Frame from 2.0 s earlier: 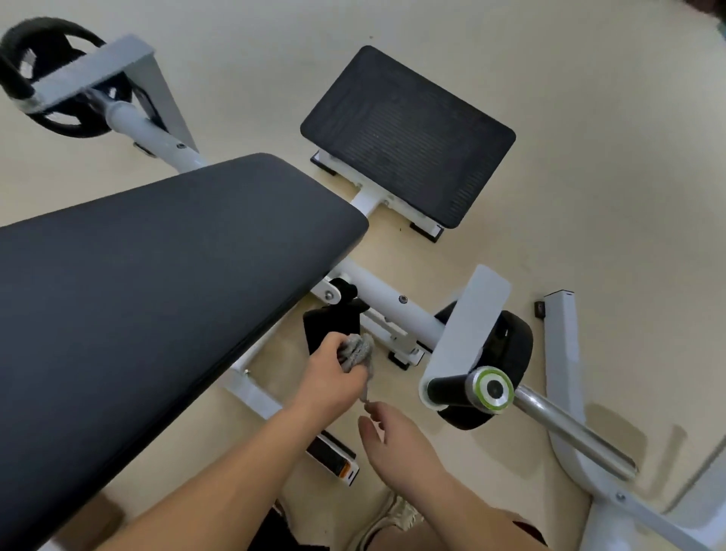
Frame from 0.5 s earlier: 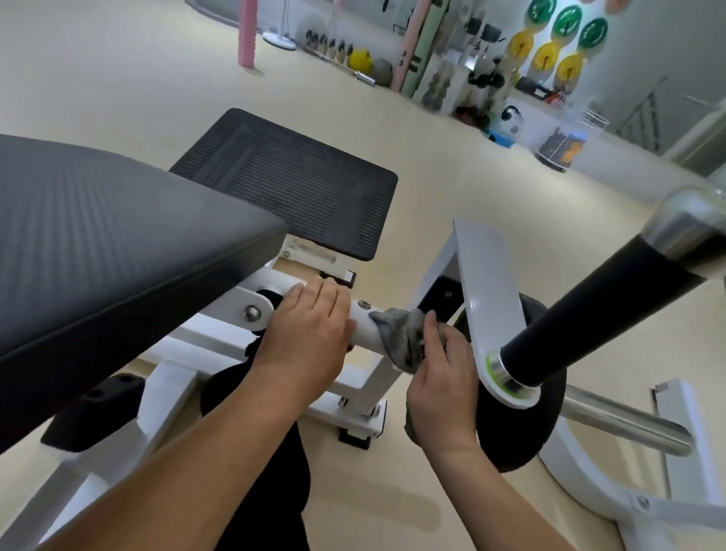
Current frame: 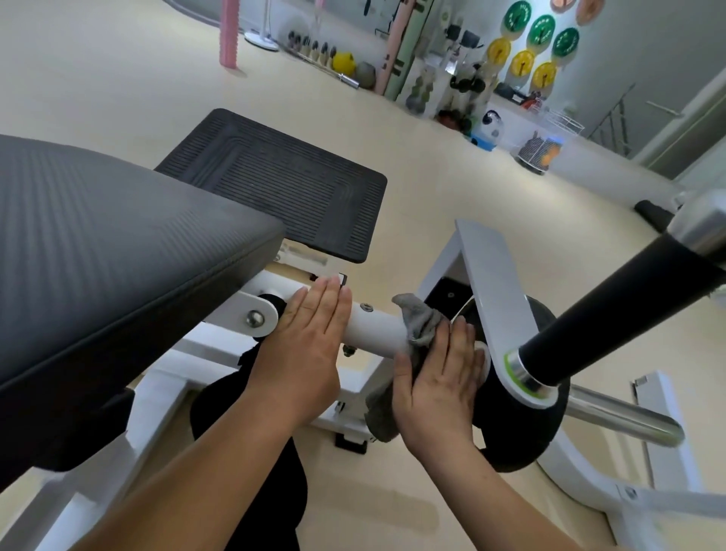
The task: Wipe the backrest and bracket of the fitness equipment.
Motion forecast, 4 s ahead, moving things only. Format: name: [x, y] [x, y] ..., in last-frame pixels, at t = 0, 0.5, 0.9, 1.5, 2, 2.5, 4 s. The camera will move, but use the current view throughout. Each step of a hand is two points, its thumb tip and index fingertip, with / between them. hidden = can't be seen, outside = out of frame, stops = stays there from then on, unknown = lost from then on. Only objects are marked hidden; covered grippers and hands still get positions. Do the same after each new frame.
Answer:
grey cleaning cloth: [415, 341] [386, 340] [371, 337] [453, 336] [437, 329] [417, 326] [392, 323]
left hand: [326, 345]/[341, 279] [334, 350]/[340, 278] [339, 358]/[347, 282] [329, 365]/[338, 289] [330, 359]/[341, 280] [363, 338]/[346, 283] [291, 386]/[290, 356]
right hand: [409, 348]/[452, 315] [405, 353]/[418, 336] [397, 359]/[385, 338] [429, 367]/[448, 335] [416, 358]/[444, 318] [393, 366]/[415, 321] [371, 379]/[397, 323]

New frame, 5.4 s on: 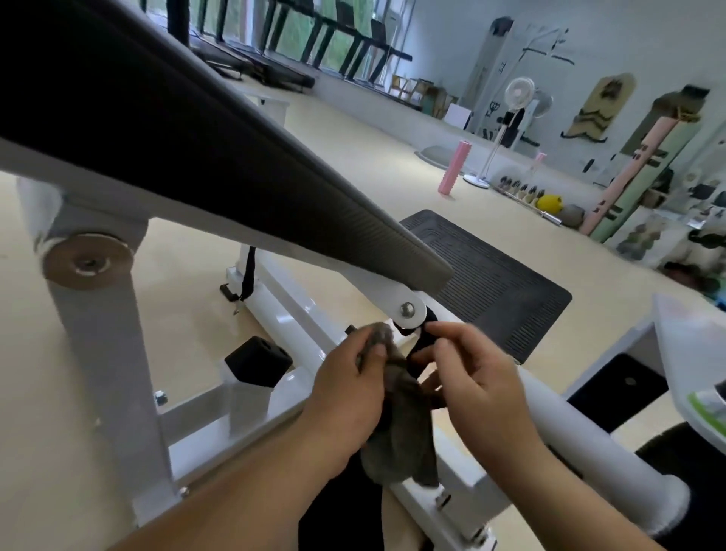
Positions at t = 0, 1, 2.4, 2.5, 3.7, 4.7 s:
grey cleaning cloth: [400, 415] [380, 305] [392, 303] [375, 286] [216, 466] [185, 396]
left hand: [379, 333]/[390, 319] [392, 312]/[406, 313] [404, 312]/[391, 284] [379, 293]/[369, 265] [205, 477]/[225, 463] [112, 470]/[112, 480]
right hand: [437, 345]/[420, 331] [424, 335]/[426, 308] [431, 334]/[425, 306] [431, 336]/[424, 304] [227, 449]/[212, 454] [196, 390]/[196, 390]

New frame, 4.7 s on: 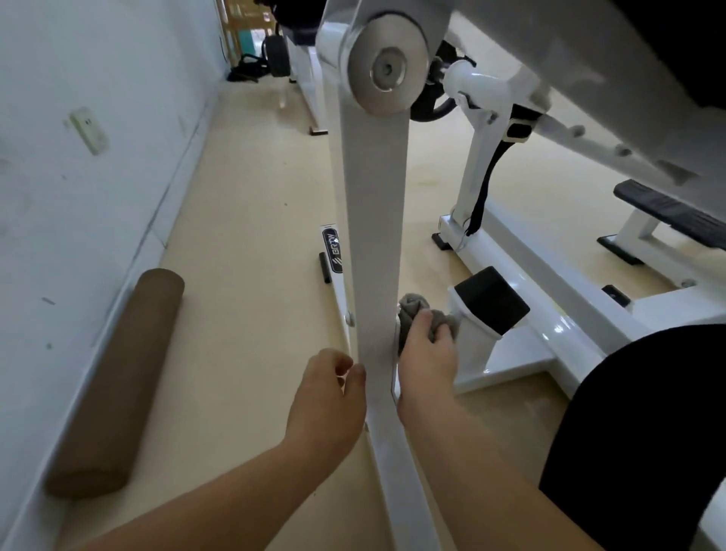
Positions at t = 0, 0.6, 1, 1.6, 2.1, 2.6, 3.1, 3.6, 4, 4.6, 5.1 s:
grey cleaning cloth: [415, 315] [421, 311] [423, 329] [458, 364] [479, 344] [457, 344] [450, 337] [451, 412] [508, 384] [479, 389] [498, 375]
left hand: [355, 362]/[356, 371] [378, 360]/[378, 350] [380, 363]/[356, 329] [388, 391]/[371, 364] [391, 426]/[350, 376] [396, 421]/[351, 377] [396, 422]/[352, 377] [421, 426]/[407, 391] [443, 458]/[422, 392] [438, 455]/[428, 400] [426, 464]/[415, 418]
right hand: [428, 309]/[424, 313] [419, 314]/[427, 317] [419, 321]/[409, 331] [472, 381]/[464, 372] [492, 323]/[473, 324] [467, 331]/[490, 353] [449, 313]/[485, 322] [482, 387]/[490, 363] [511, 372]/[522, 334] [485, 369]/[485, 340] [494, 377]/[509, 337]

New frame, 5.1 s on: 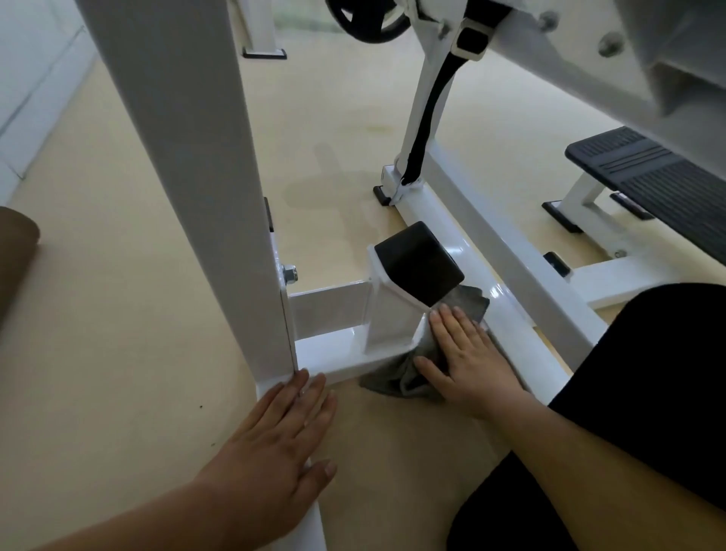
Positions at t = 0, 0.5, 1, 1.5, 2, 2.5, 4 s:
grey cleaning cloth: [424, 350] [487, 359] [378, 388] [332, 356] [334, 351] [336, 349] [266, 408]
left hand: [327, 461]/[323, 404] [325, 459]/[326, 402] [321, 453]/[329, 381] [271, 463]/[288, 403] [273, 451]/[285, 387] [270, 452]/[286, 390] [271, 412]/[251, 377]
right hand: [418, 354]/[441, 307] [491, 362]/[516, 323] [402, 373]/[394, 376] [311, 360]/[307, 337] [308, 353]/[297, 358] [302, 364]/[301, 359] [293, 455]/[295, 401]

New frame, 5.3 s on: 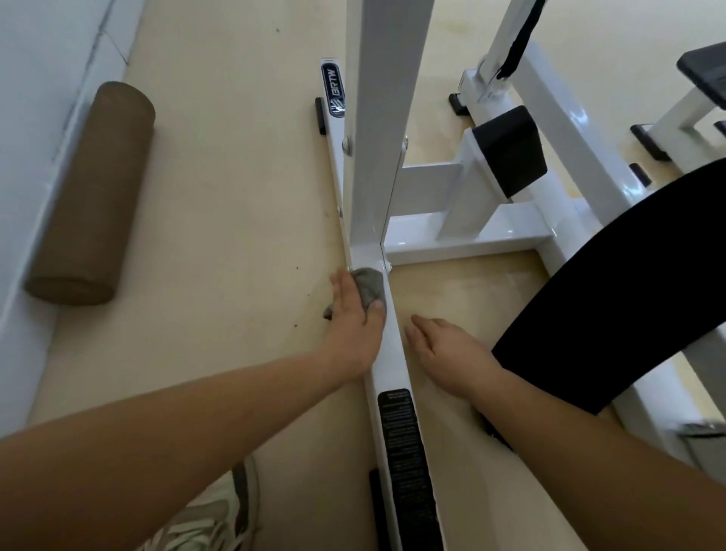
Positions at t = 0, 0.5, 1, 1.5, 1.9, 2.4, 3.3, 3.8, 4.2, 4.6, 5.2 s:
grey cleaning cloth: [363, 292] [382, 290] [362, 287] [367, 324] [368, 308] [376, 366] [398, 451] [382, 389] [398, 393] [438, 376] [581, 384]
black padded belt with strap: [618, 290] [618, 290] [618, 290] [618, 290] [618, 290] [618, 290] [618, 290] [618, 290] [618, 290] [618, 290] [627, 273]
left hand: [376, 301]/[340, 271] [413, 316]/[421, 278] [358, 278]/[345, 258] [342, 317]/[326, 286] [350, 315]/[329, 278] [340, 339]/[334, 310] [382, 402]/[361, 378] [356, 362]/[342, 336] [403, 336]/[363, 335] [452, 373]/[462, 307] [613, 331]/[589, 320]
right hand: [410, 326]/[412, 318] [435, 279]/[421, 285] [370, 272]/[396, 248] [388, 306]/[407, 275] [383, 292]/[404, 273] [395, 358]/[398, 322] [384, 437]/[402, 417] [360, 384]/[420, 335] [433, 372]/[424, 334] [558, 345]/[540, 345] [682, 297]/[655, 313]

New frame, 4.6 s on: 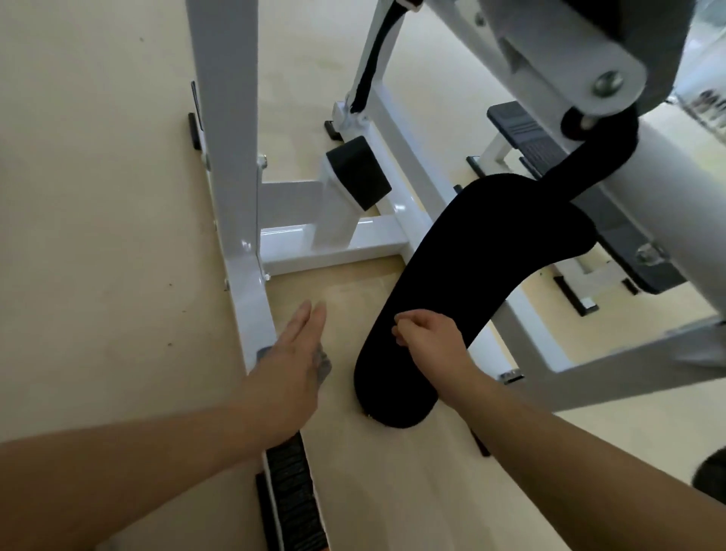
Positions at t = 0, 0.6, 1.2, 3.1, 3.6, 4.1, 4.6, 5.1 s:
grey cleaning cloth: [306, 365] [424, 355] [421, 262] hidden [465, 358] [483, 385] [509, 410] [506, 302]
black padded belt with strap: [471, 267] [451, 262] [394, 216] [405, 198] stops
left hand: [318, 360]/[324, 302] [441, 310]/[427, 304] [417, 262]/[425, 221] unknown
right hand: [403, 326]/[392, 328] [481, 280]/[468, 294] [451, 210]/[438, 229] unknown

